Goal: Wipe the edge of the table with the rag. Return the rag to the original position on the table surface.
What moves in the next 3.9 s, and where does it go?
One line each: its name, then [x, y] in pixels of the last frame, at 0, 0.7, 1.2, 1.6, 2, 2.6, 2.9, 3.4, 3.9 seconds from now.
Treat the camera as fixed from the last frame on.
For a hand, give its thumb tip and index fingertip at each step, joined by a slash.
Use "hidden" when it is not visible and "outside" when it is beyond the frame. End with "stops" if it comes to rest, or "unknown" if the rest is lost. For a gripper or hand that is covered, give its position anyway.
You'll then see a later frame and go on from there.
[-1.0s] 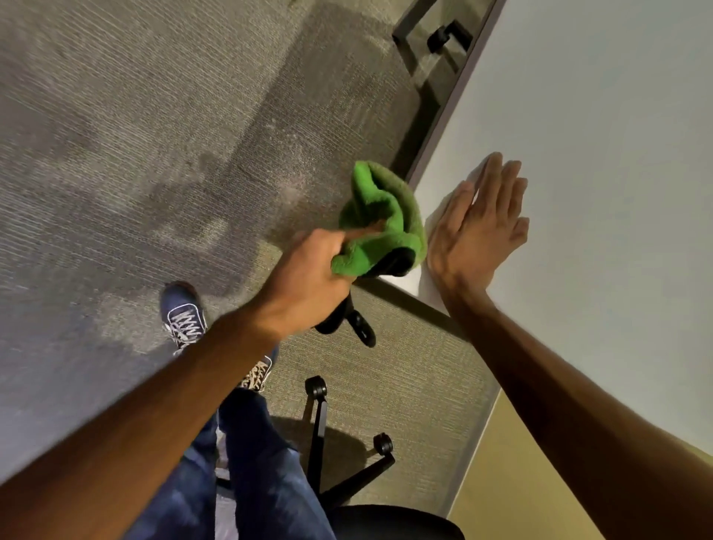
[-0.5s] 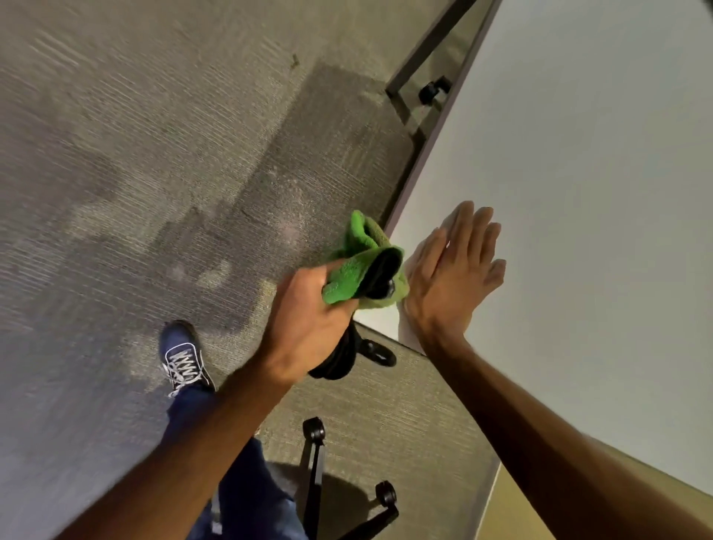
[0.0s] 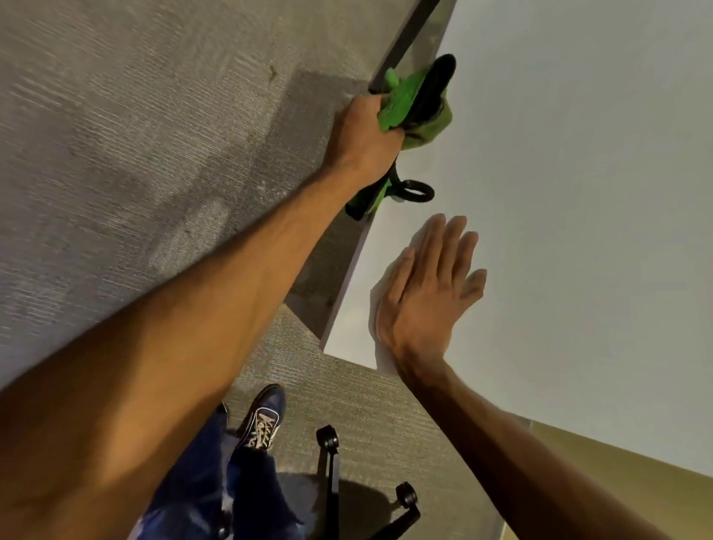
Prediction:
green rag with black trim: [412, 111] [368, 264] [399, 302] [445, 355] [447, 370] [460, 378] [485, 380] [633, 444] outside
left hand: [396, 132]/[407, 128] [350, 296]/[373, 279] [393, 364]/[454, 322] [448, 468]/[492, 386] [420, 363]/[434, 313] [414, 324]/[405, 300] [437, 322]/[428, 311] [633, 371]/[608, 330] outside
right hand: [404, 271]/[443, 231] [433, 262]/[435, 231] [514, 373]/[500, 341] [533, 424]/[541, 405] [465, 435]/[465, 432] [496, 454]/[513, 448] [516, 453]/[531, 450] [653, 496]/[670, 491] outside

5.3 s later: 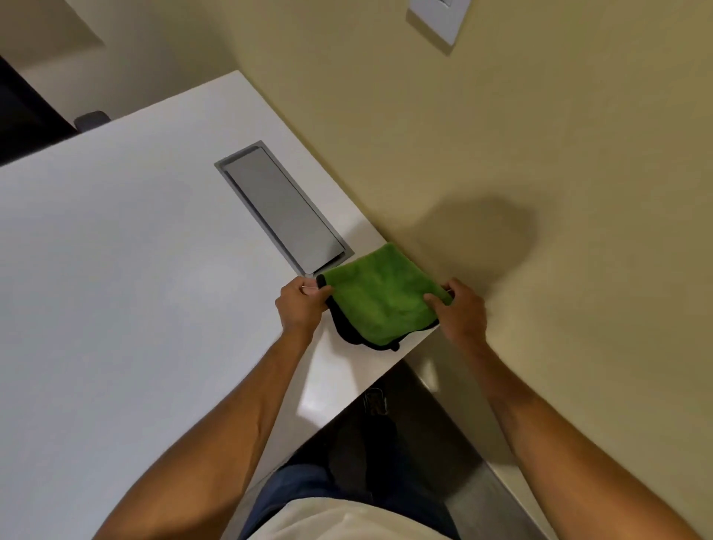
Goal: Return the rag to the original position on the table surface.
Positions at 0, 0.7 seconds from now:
left hand: [330, 292]/[321, 287] [377, 328]/[365, 332]
right hand: [426, 298]/[437, 295] [429, 329]/[416, 320]

